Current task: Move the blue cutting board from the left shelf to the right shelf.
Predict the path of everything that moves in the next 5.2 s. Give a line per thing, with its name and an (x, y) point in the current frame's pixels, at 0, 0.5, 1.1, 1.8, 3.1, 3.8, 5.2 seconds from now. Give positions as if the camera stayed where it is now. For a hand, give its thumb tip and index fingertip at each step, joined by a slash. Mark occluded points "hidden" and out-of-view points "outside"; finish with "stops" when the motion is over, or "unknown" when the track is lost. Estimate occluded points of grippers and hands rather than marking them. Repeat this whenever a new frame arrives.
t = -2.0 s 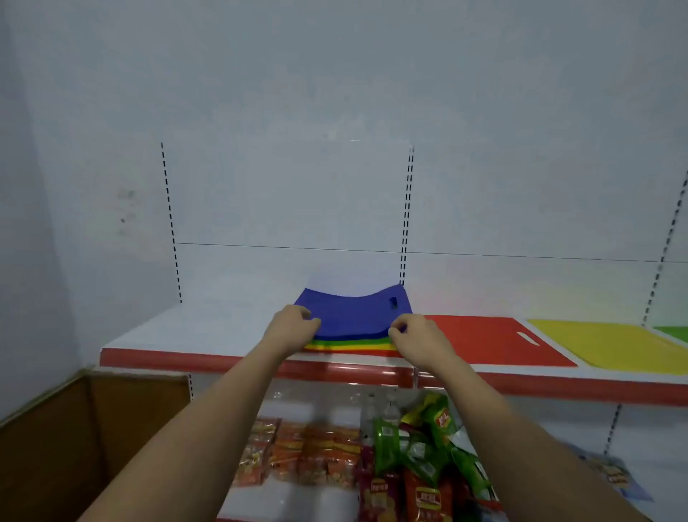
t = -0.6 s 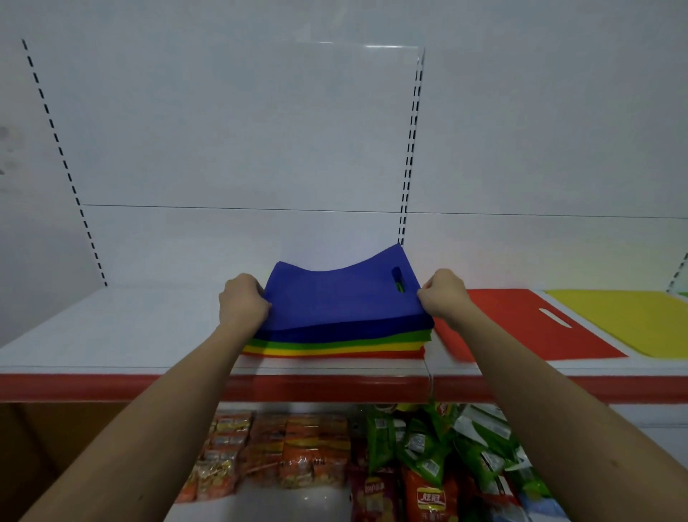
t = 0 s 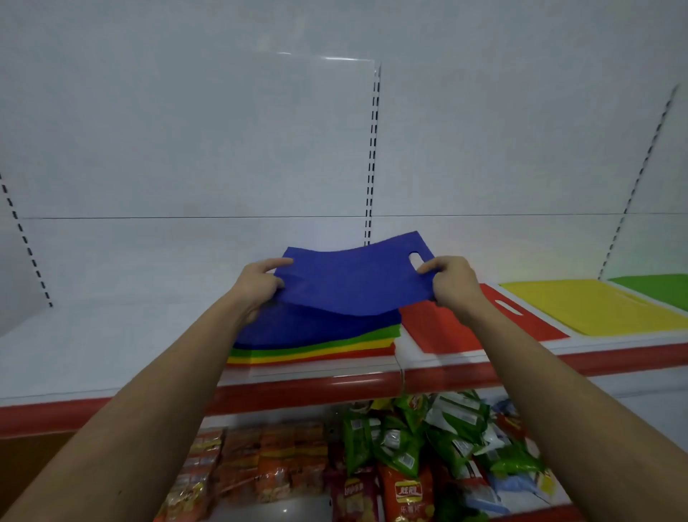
blue cutting board: (355, 280) (503, 295) outside outside outside outside outside
left hand: (280, 284)/(290, 262) (428, 289)/(433, 271) outside outside outside outside outside
right hand: (446, 282)/(420, 275) (617, 328)/(602, 303) outside outside outside outside outside

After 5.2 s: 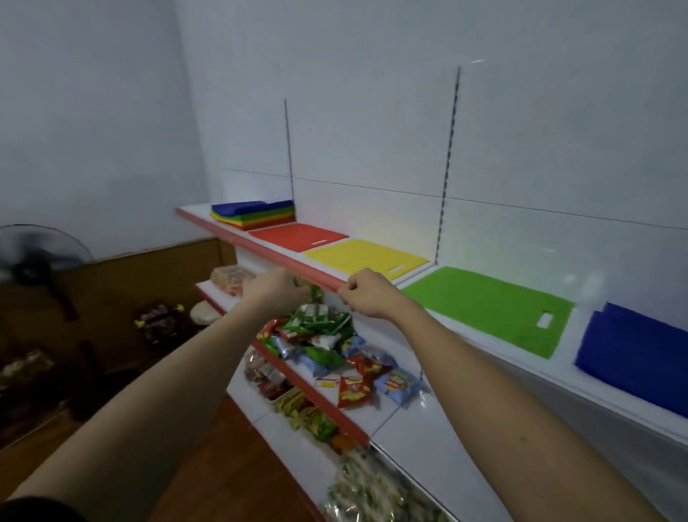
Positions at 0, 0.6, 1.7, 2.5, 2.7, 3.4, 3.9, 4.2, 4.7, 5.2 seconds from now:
blue cutting board: (249, 207) (249, 207) (249, 207) (249, 207) (249, 207) (249, 210) (247, 207) (242, 196) (240, 203) (233, 233)
left hand: (310, 284)/(295, 298) (131, 284)/(125, 292) (135, 237)/(134, 241) (200, 197)/(203, 197) (212, 196)/(215, 195) (230, 209)/(230, 209) (229, 206)/(229, 205) (224, 193)/(228, 191) (228, 200)/(240, 193) (230, 226)/(250, 216)
right hand: (340, 290)/(356, 304) (170, 277)/(180, 288) (162, 236)/(167, 243) (225, 193)/(227, 192) (248, 198)/(249, 196) (253, 209)/(256, 213) (253, 205)/(254, 206) (243, 195)/(246, 192) (222, 210)/(233, 203) (192, 252)/(209, 243)

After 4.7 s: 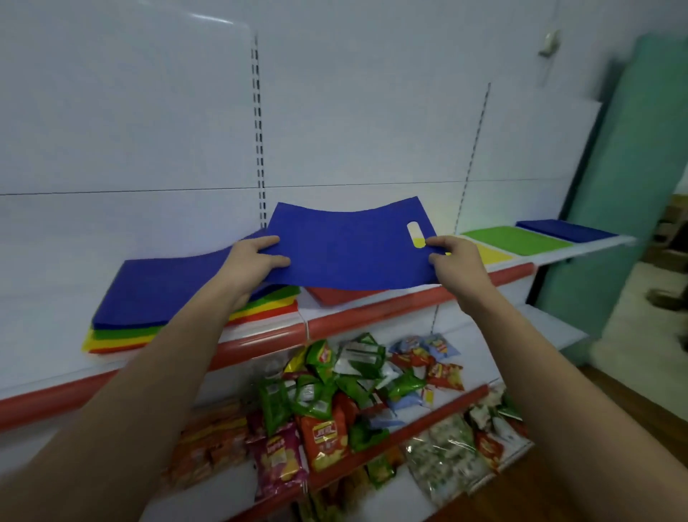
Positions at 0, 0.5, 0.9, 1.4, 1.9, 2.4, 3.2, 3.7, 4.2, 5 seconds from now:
blue cutting board: (353, 249) (533, 269) (628, 279) (661, 278) (687, 272) (672, 246) (592, 227) (586, 225) (592, 225) (622, 220)
left hand: (288, 259)/(279, 237) (478, 274)/(461, 248) (571, 279)/(550, 256) (609, 277)/(594, 258) (642, 272)/(625, 256) (638, 250)/(620, 238) (572, 233)/(562, 226) (562, 235)/(550, 230) (563, 232)/(549, 226) (604, 241)/(600, 250)
right hand: (439, 260)/(424, 243) (639, 293)/(626, 272) outside outside outside outside (620, 222)/(609, 218) (601, 222)/(591, 220) (601, 224)/(593, 224) (606, 241)/(612, 244)

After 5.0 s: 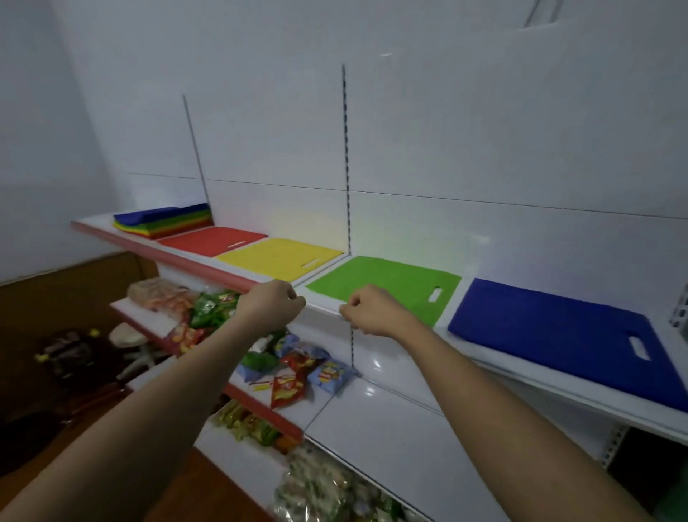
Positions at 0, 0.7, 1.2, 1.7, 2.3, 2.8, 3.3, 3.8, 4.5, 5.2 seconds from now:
blue cutting board: (159, 214) (159, 214) (159, 214) (159, 214) (159, 214) (159, 214) (159, 214) (159, 216) (155, 214) (138, 215)
left hand: (304, 296)/(293, 305) (36, 305)/(31, 315) (21, 272)/(14, 281) (3, 258)/outside outside/(1, 256) (74, 220)/(78, 223) (126, 212)/(133, 208) (136, 218)/(140, 216) (136, 216)/(133, 216) (123, 211)/(135, 204)
right hand: (340, 309)/(354, 321) (69, 301)/(87, 313) (37, 263)/(49, 272) (27, 255)/(36, 261) (26, 249)/(31, 254) (90, 219)/(91, 222) (158, 213)/(165, 209) (163, 218)/(166, 219) (156, 212)/(160, 214) (117, 227)/(131, 216)

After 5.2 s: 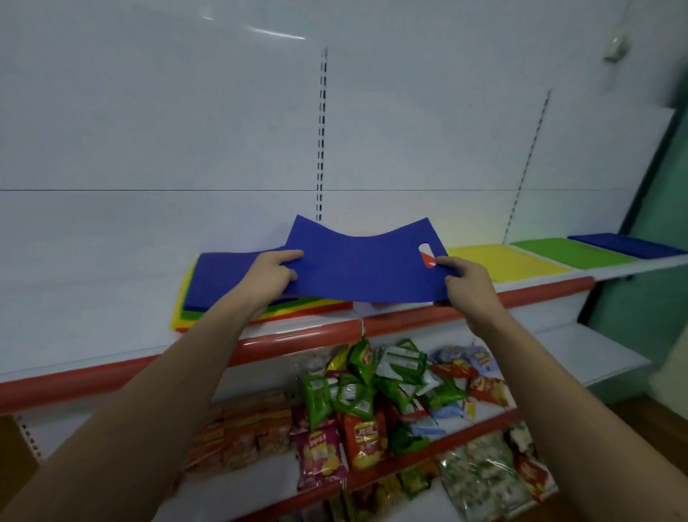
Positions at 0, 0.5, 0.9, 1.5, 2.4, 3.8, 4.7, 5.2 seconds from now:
blue cutting board: (363, 267) (511, 284) (662, 320) outside outside (656, 240) (668, 239) (668, 239)
left hand: (293, 274)/(302, 252) (444, 291)/(434, 265) (582, 321)/(566, 293) (661, 316)/(648, 295) outside (634, 253)/(611, 244) (633, 241)/(611, 239) (662, 262)/(652, 271)
right hand: (457, 284)/(437, 261) (613, 319)/(606, 294) outside outside outside (679, 241)/(670, 236) (657, 236)/(652, 241) (677, 257)/(684, 259)

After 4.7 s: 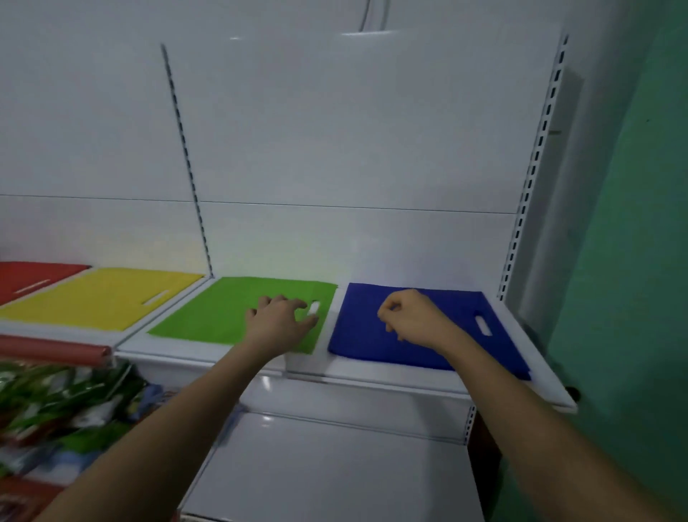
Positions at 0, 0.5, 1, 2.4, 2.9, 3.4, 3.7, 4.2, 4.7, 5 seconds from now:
left hand: (318, 312)/(306, 300) (71, 354)/(66, 366) outside outside outside outside outside outside outside outside
right hand: (387, 314)/(388, 324) (100, 355)/(122, 364) outside outside outside outside outside outside outside outside

